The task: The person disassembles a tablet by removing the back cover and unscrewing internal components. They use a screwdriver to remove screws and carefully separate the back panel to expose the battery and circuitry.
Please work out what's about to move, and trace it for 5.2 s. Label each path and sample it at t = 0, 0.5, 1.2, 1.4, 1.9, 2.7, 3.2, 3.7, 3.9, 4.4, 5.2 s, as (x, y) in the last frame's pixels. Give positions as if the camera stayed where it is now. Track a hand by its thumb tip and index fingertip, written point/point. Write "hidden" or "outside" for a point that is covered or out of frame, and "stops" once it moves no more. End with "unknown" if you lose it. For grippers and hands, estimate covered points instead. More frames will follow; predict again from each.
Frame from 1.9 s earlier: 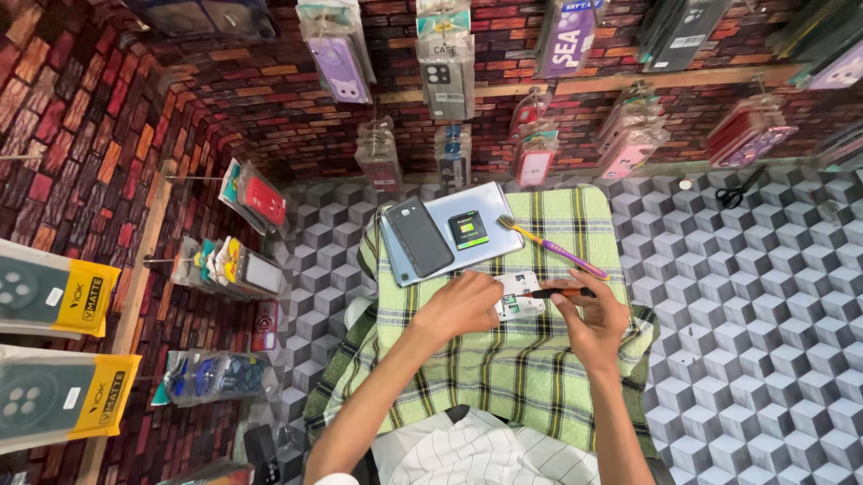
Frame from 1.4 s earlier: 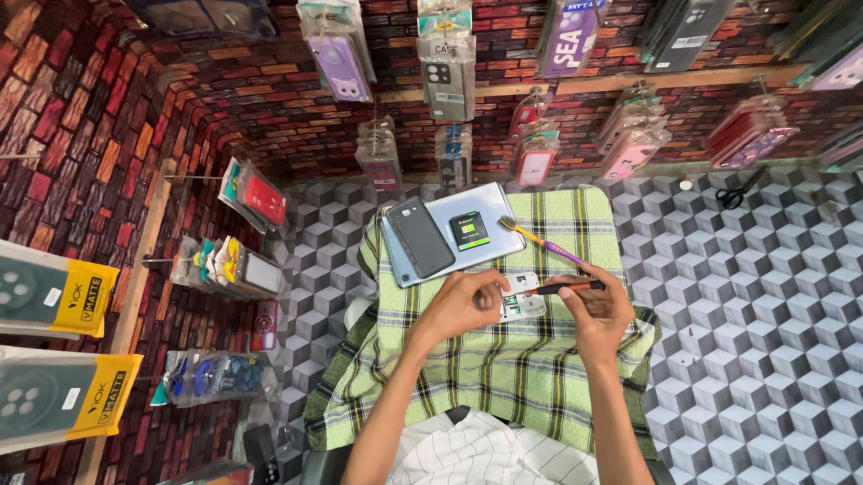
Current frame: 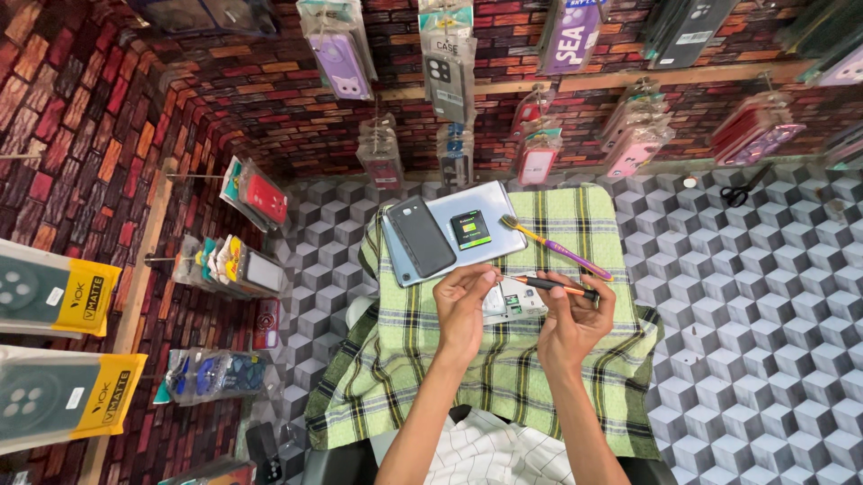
black and orange screwdriver: (556, 286) (554, 285) (556, 285) (556, 285) (556, 286) (559, 280) (562, 278) stops
left hand: (490, 277)/(490, 268) (494, 278)/(491, 269) (498, 282)/(494, 270) (499, 283)/(494, 271) (501, 283)/(499, 273) (502, 286)/(502, 276) stops
right hand: (557, 288)/(583, 276) (557, 286)/(581, 275) (557, 287)/(583, 275) (557, 287)/(583, 275) (558, 287)/(584, 275) (562, 281)/(588, 260) (564, 279)/(604, 258) (539, 278)/(601, 248) (539, 275)/(601, 247) (543, 276)/(608, 249) (537, 278)/(601, 254)

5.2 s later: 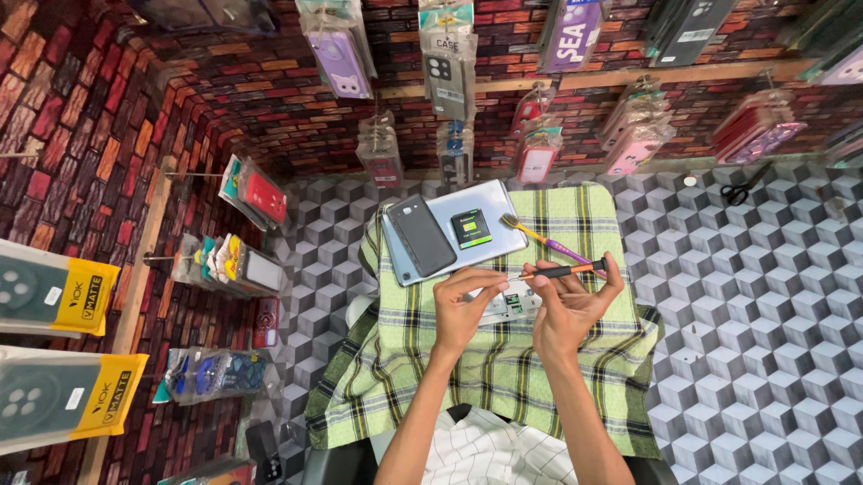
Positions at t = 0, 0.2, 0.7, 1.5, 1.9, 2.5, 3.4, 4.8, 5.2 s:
black and orange screwdriver: (562, 271) (562, 272) (563, 272) (548, 258) (542, 258) (537, 259) (520, 261) stops
left hand: (504, 287)/(504, 278) (506, 286)/(504, 278) (507, 286)/(504, 277) (516, 326)/(496, 267) (518, 329)/(498, 263) (518, 328)/(501, 266) (521, 328)/(484, 247) stops
right hand: (537, 277)/(602, 253) (537, 277)/(602, 254) (539, 278)/(602, 255) (528, 270)/(574, 234) (527, 270)/(568, 233) (524, 271)/(558, 235) (505, 269)/(526, 231) (502, 271)/(527, 241) (504, 268)/(531, 228)

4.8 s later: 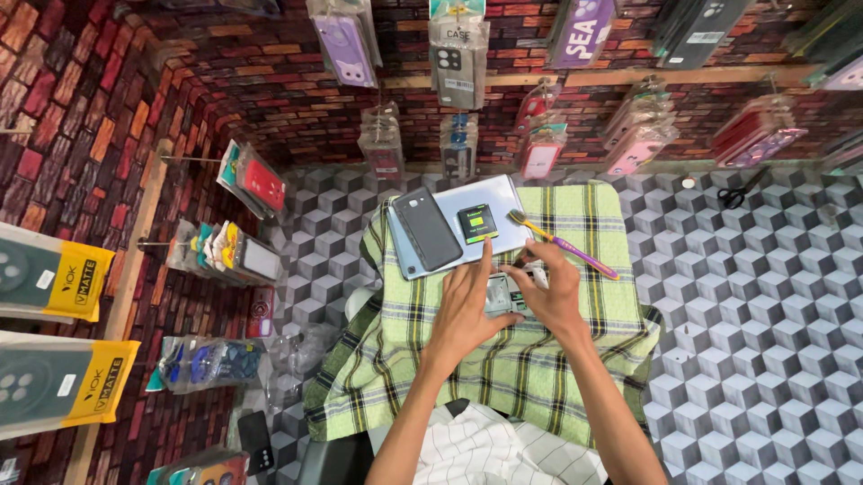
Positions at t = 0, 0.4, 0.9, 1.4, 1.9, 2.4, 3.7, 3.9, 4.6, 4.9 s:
right hand: (503, 266)/(529, 238) (505, 264)/(534, 225) (513, 270)/(526, 232) (503, 266)/(519, 230) (497, 271)/(519, 230) (506, 268)/(527, 231) (508, 270)/(529, 231) (505, 267)/(536, 230) (517, 264)/(552, 220) (507, 264)/(541, 224)

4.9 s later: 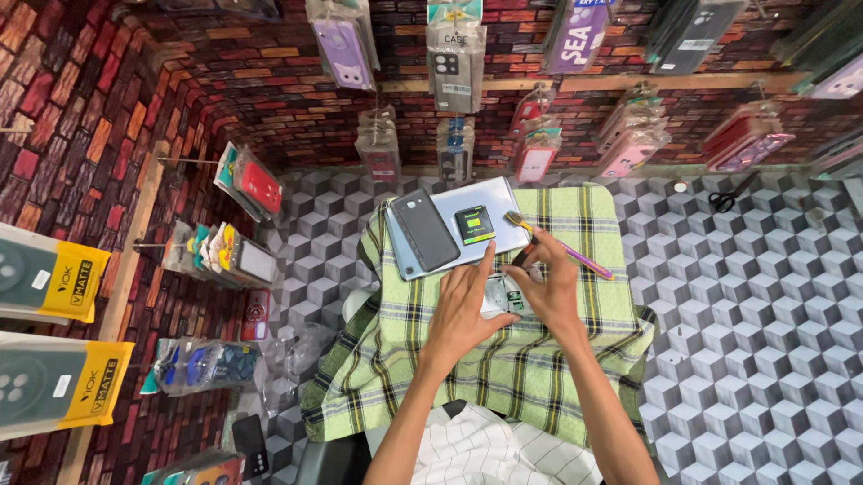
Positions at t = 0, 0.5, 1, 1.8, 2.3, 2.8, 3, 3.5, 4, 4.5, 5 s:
black and orange screwdriver: (523, 253) (518, 253) (573, 212) (554, 222) (559, 228) stops
white smartphone body: (504, 295) (504, 295) (504, 295) (504, 295) (504, 295) (504, 295) (504, 295) (507, 304) (480, 269) stops
black and green phone battery: (473, 225) (473, 225) (473, 225) (474, 220) (490, 236) (504, 283) (519, 282) (546, 269) (542, 269) (520, 275) (490, 282)
left hand: (515, 324)/(489, 242) (515, 324)/(488, 241) (518, 321)/(499, 250) (482, 241)/(474, 206) (496, 247)/(496, 228) (502, 297)/(494, 241) (495, 294)/(487, 248) (514, 307)/(503, 279) (453, 239)/(496, 242) (439, 234)/(488, 225) (444, 238)/(491, 228)
right hand: (503, 266)/(536, 226) (508, 261)/(528, 226) (575, 224)/(583, 212) (563, 228)/(573, 222) (554, 242)/(562, 227) (526, 288)/(517, 276) (534, 291)/(524, 272) (556, 276)/(557, 263) (553, 281)/(559, 255) (531, 287)/(540, 263) (485, 313)/(484, 295)

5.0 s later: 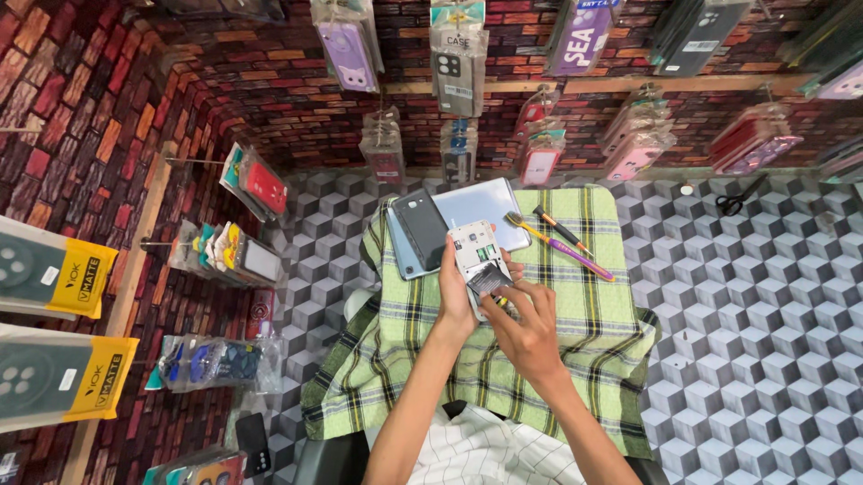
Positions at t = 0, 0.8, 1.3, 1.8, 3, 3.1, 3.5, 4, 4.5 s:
white smartphone body: (483, 269) (487, 272) (487, 273) (488, 274) (509, 271) (513, 274) (516, 291) (508, 291) (509, 293)
black and green phone battery: (491, 283) (483, 288) (493, 289) (489, 287) (512, 286) (520, 289) (528, 297) (521, 297) hidden
black phone back cover: (425, 229) (425, 229) (425, 229) (425, 229) (425, 229) (425, 229) (428, 226) (445, 238) (546, 266)
left hand: (446, 239)/(494, 229) (455, 239)/(500, 236) (457, 237)/(506, 235) (460, 235)/(510, 237) (508, 280)/(509, 267) (499, 279)/(500, 265) (459, 272)/(443, 239) (432, 261)/(433, 246) (497, 302)/(494, 317)
right hand: (486, 314)/(485, 296) (488, 312)/(479, 275) (502, 317)/(481, 290) (490, 312)/(487, 291) (517, 299)/(519, 279) (528, 296)/(525, 272) (538, 296)/(529, 273) (522, 294)/(530, 265) (577, 257)/(600, 232)

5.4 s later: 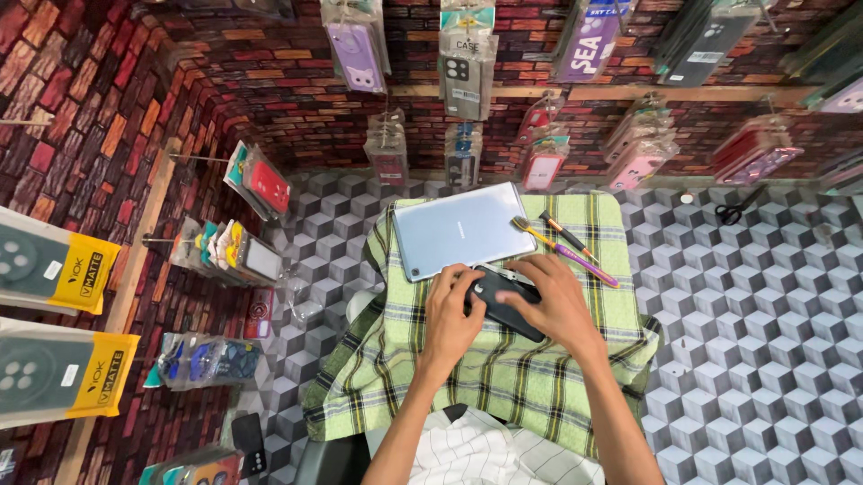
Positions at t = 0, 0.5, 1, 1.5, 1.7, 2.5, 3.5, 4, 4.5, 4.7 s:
left hand: (474, 295)/(478, 274) (487, 288)/(470, 255) (483, 280)/(470, 241) (491, 284)/(479, 269) (488, 286)/(479, 265) (476, 279)/(479, 272) (478, 279)/(478, 276) (493, 302)/(486, 295) (470, 287)/(476, 278) (472, 289)/(473, 286)
right hand: (499, 300)/(512, 267) (504, 317)/(509, 272) (532, 292)/(533, 266) (544, 282)/(545, 259) (540, 290)/(544, 260) (539, 293)/(535, 271) (545, 281)/(532, 282) (533, 299)/(534, 286) (523, 296)/(523, 287) (518, 305)/(521, 293)

